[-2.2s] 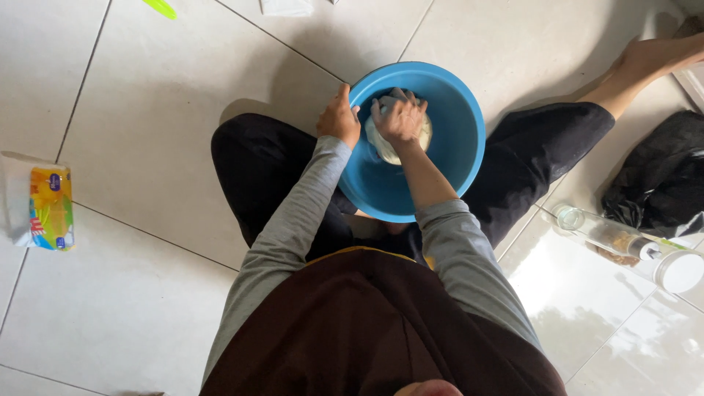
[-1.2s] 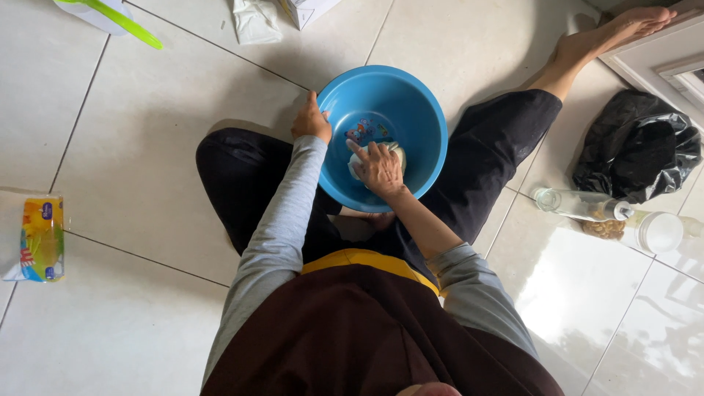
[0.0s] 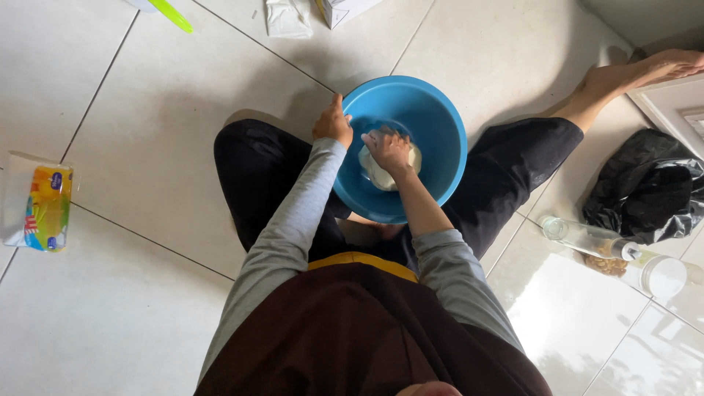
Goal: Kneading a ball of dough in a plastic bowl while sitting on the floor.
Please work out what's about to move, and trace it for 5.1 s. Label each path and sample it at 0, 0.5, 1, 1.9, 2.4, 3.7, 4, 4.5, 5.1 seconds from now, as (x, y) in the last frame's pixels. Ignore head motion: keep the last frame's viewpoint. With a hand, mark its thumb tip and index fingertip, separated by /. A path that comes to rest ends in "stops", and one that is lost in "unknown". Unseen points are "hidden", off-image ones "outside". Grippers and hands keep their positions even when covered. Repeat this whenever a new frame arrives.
white dough ball: (389, 163) (393, 173) (387, 172) (413, 163) (387, 140) (386, 150) (375, 167) (390, 180) (388, 157)
right hand: (359, 137)/(375, 138) (394, 190)/(381, 171) (383, 190)/(381, 151) (436, 172)/(443, 148) (367, 178)/(360, 153) (390, 105)/(387, 119) (354, 151)/(368, 141) (382, 190)/(374, 169) (357, 135)/(386, 134)

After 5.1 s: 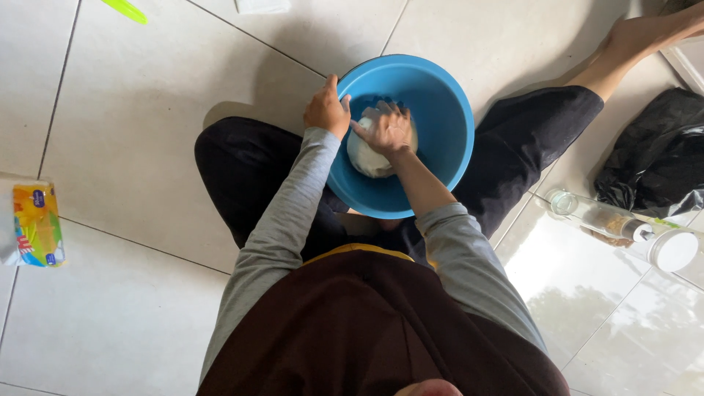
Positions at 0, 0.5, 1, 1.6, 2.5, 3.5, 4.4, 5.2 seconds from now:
white dough ball: (381, 145) (378, 150) (380, 165) (381, 152) (391, 166) (390, 140) (389, 119) (393, 153)
left hand: (346, 96)/(334, 81) (343, 94)/(332, 75) (342, 95)/(330, 78) (337, 94)/(322, 77) (335, 95)/(321, 77) (351, 88)/(335, 75) (346, 82)/(333, 64) (347, 84)/(332, 65)
right hand: (346, 124)/(377, 120) (347, 132)/(376, 128) (389, 182)/(372, 152) (388, 142)/(405, 122) (420, 169)/(425, 152) (390, 141)/(398, 137) (363, 85)/(393, 90) (388, 173)/(386, 172)

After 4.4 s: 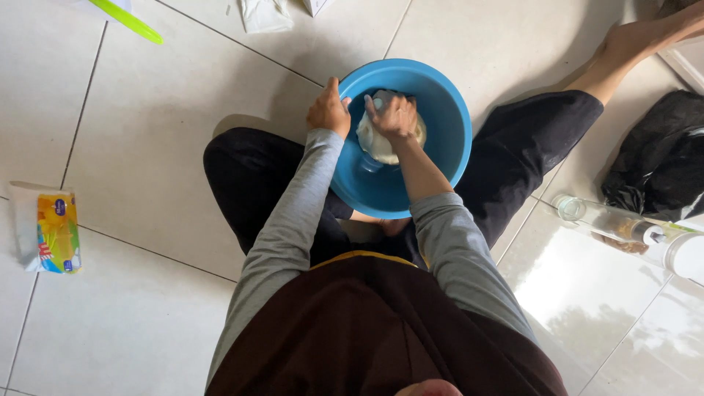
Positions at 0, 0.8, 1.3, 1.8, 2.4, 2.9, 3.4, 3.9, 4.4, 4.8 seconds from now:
white dough ball: (389, 132) (392, 164) (386, 158) (382, 154) (383, 158) (384, 166) (399, 174) (389, 163) (383, 140) (384, 154)
right hand: (363, 100)/(392, 104) (388, 183)/(386, 183) (359, 168)/(365, 151) (358, 153)/(361, 141) (405, 105)/(406, 110) (343, 151)/(360, 155) (391, 198)/(406, 192) (372, 183)/(381, 137) (361, 121)/(386, 115) (368, 149)/(383, 128)

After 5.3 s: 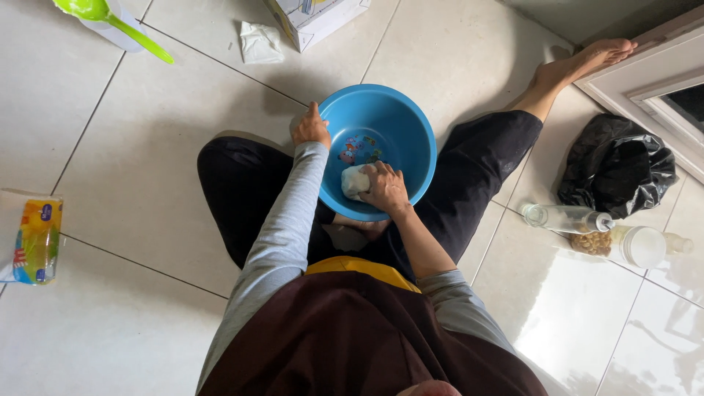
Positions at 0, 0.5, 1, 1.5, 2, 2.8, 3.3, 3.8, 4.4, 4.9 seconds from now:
white dough ball: (363, 181) (372, 186) (395, 169) (359, 161) (360, 155) (369, 162) (368, 157) (363, 160) (360, 180) (381, 180)
left hand: (324, 120)/(311, 104) (324, 120)/(312, 104) (322, 120)/(310, 106) (322, 122)/(311, 110) stops
right hand: (360, 196)/(364, 173) (379, 185)/(385, 175) (434, 175)/(437, 162) (337, 166)/(337, 162) (329, 140)/(333, 140) (360, 201)/(351, 177) (361, 165)/(367, 156) (343, 146)/(356, 132) (349, 195)/(360, 172) (388, 176)/(397, 168)

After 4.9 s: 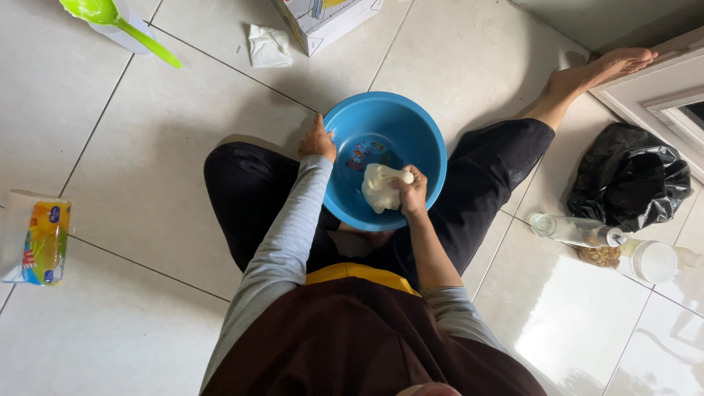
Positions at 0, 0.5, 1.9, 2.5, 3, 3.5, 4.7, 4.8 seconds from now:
white dough ball: (384, 187) (387, 141) (366, 166) (368, 176) (383, 188) (373, 178) (371, 192) (369, 193)
right hand: (392, 184)/(400, 176) (373, 144)/(391, 133) (388, 170)/(388, 167) (338, 155)/(349, 161) (373, 201)/(389, 175) (346, 177)/(362, 162) (360, 208)/(374, 178) (366, 202)/(374, 177)

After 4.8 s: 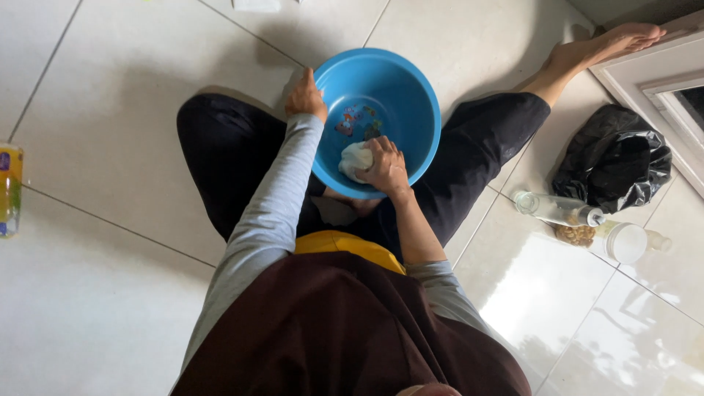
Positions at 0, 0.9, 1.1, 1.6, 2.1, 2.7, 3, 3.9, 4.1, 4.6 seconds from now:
white dough ball: (361, 162) (368, 130) (368, 135) (359, 126) (367, 121) (354, 138) (358, 144) (360, 146) (361, 138) (371, 142)
left hand: (317, 90)/(309, 73) (321, 99)/(312, 81) (321, 102)/(313, 84) (318, 94)/(314, 97) (322, 92)/(317, 93) (321, 92)/(314, 81) (322, 93)/(315, 81) (322, 96)/(316, 81) (324, 93)/(317, 81) (325, 90)/(316, 72)
right hand: (357, 171)/(367, 145) (353, 153)/(349, 147) (354, 163)/(350, 158) (334, 141)/(336, 131) (374, 152)/(369, 135) (349, 98)/(357, 109) (327, 137)/(334, 130) (341, 141)/(348, 120) (336, 118)/(366, 115) (365, 119)/(374, 118)

